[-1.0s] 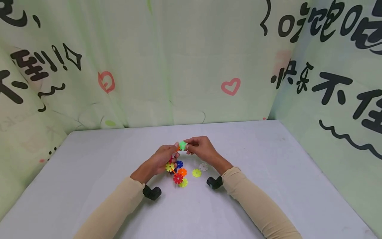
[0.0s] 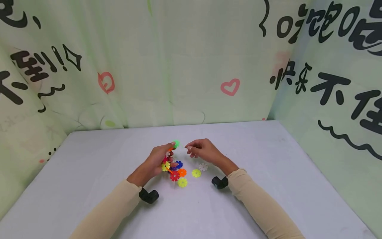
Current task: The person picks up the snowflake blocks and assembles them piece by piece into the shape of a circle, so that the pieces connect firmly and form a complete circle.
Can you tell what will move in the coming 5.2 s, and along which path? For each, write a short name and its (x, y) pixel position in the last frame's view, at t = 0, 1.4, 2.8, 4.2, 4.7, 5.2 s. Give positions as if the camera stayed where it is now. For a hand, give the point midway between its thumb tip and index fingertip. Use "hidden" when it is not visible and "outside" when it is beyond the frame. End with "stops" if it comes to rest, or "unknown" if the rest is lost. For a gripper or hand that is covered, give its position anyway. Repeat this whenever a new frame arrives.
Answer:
multicolored snowflake block chain: (167, 165) (165, 172) (164, 173) (167, 174) (168, 177) (169, 177)
green snowflake block: (176, 144) (169, 150) (173, 152) (176, 153) (177, 156) (178, 156)
white snowflake block: (203, 167) (202, 167) (202, 168) (196, 156) (187, 155) (185, 155)
left hand: (181, 145) (175, 150) (179, 153) (182, 150) (182, 153) (183, 154)
right hand: (193, 147) (207, 164) (207, 168) (200, 155) (194, 153) (191, 155)

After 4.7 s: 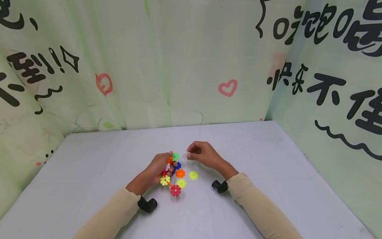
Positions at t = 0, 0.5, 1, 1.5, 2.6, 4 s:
green snowflake block: (175, 157) (177, 157) (176, 157) (176, 155) (168, 156) (168, 161)
white snowflake block: (186, 156) (183, 156) (182, 156) (182, 154) (172, 151) hidden
right hand: (193, 154) (190, 156) (189, 157) (188, 155) (195, 159) (197, 174)

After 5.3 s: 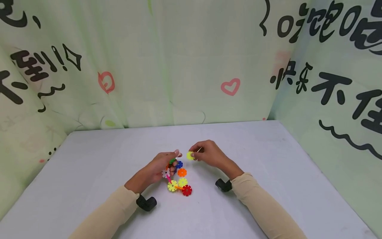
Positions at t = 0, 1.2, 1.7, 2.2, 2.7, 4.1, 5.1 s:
green snowflake block: (173, 162) (173, 161) (173, 162) (174, 163) (168, 164) (161, 165) (164, 168)
yellow snowflake block: (191, 155) (184, 150) (183, 152) (184, 152) (177, 154) (169, 155) (172, 158)
left hand: (186, 153) (185, 152) (185, 153) (188, 154) (182, 154) (175, 151) (177, 153)
right hand: (195, 153) (191, 148) (190, 150) (190, 150) (191, 158) (188, 172) (191, 163)

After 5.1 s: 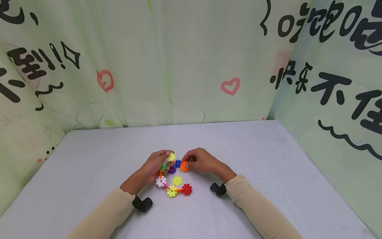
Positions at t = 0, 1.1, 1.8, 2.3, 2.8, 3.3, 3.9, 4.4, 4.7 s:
yellow snowflake block: (171, 157) (176, 158) (177, 159) (172, 157) (169, 158) (163, 157) (164, 158) stops
orange snowflake block: (184, 167) (182, 158) (181, 157) (179, 155) (175, 153) (171, 151) (171, 151) stops
blue snowflake block: (177, 164) (177, 164) (177, 164) (177, 164) (177, 164) (177, 164) (179, 164) (182, 162) (183, 153)
right hand: (190, 163) (190, 156) (189, 158) (190, 157) (187, 159) (183, 160) (185, 163) (187, 159) (189, 151)

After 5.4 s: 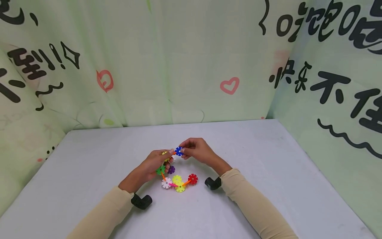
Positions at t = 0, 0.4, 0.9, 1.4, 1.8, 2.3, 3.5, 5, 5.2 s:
green snowflake block: (161, 171) (161, 169) (162, 172) (159, 173) (155, 174) (151, 178) (150, 179) (156, 178) (157, 178)
white snowflake block: hidden hidden hidden (160, 166) (156, 167) (151, 171) (150, 171) (156, 171) (156, 170)
yellow snowflake block: (167, 159) (166, 158) (167, 160) (163, 161) (159, 162) (153, 164) (151, 165) (158, 165) (159, 164)
orange snowflake block: (174, 153) (173, 151) (172, 156) (170, 157) (164, 158) (157, 159) (154, 159) (161, 159) (163, 158)
blue snowflake block: (179, 151) (178, 149) (178, 150) (175, 153) (170, 153) (162, 154) (159, 154) (165, 153) (166, 152)
white snowflake block: (172, 159) (172, 159) (172, 159) (172, 159) (172, 159) (172, 159) (170, 160) (182, 149) (182, 148)
left hand: (180, 152) (179, 150) (181, 151) (178, 151) (174, 151) (169, 149) (166, 149) (171, 148) (173, 147)
right hand: (186, 149) (184, 148) (184, 150) (185, 151) (185, 153) (183, 152) (175, 160) (186, 149) (187, 147)

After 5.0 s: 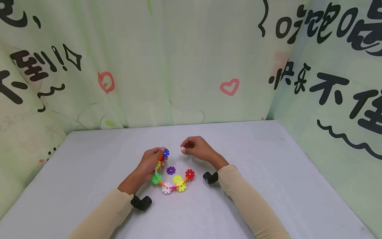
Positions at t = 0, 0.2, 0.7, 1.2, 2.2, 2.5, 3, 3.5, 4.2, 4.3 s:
green snowflake block: (156, 179) (158, 178) (160, 179) (159, 180) (157, 183) (155, 184) (156, 185) (156, 185) (159, 188) (160, 188)
white snowflake block: (156, 171) (157, 171) (160, 172) (160, 172) (155, 175) (154, 177) (154, 178) (153, 178) (156, 180) (157, 181)
yellow snowflake block: (159, 165) (160, 165) (162, 165) (162, 166) (156, 168) (152, 170) (153, 170) (151, 172) (155, 174) (155, 174)
orange snowflake block: (162, 159) (163, 159) (166, 159) (166, 160) (159, 161) (155, 163) (156, 164) (154, 165) (158, 167) (158, 167)
blue snowflake block: (166, 153) (167, 153) (170, 154) (170, 155) (163, 157) (158, 157) (160, 159) (158, 160) (161, 162) (162, 161)
white snowflake block: (183, 149) (182, 149) (178, 151) (177, 154) (170, 154) (165, 154) (166, 154) (164, 155) (167, 157) (167, 156)
purple snowflake block: (171, 171) (171, 171) (171, 171) (171, 171) (171, 171) (171, 171) (171, 171) (171, 171) (174, 165) (175, 163)
right hand: (187, 149) (187, 148) (185, 150) (184, 154) (182, 159) (180, 162) (177, 166) (177, 170) (180, 161) (181, 160)

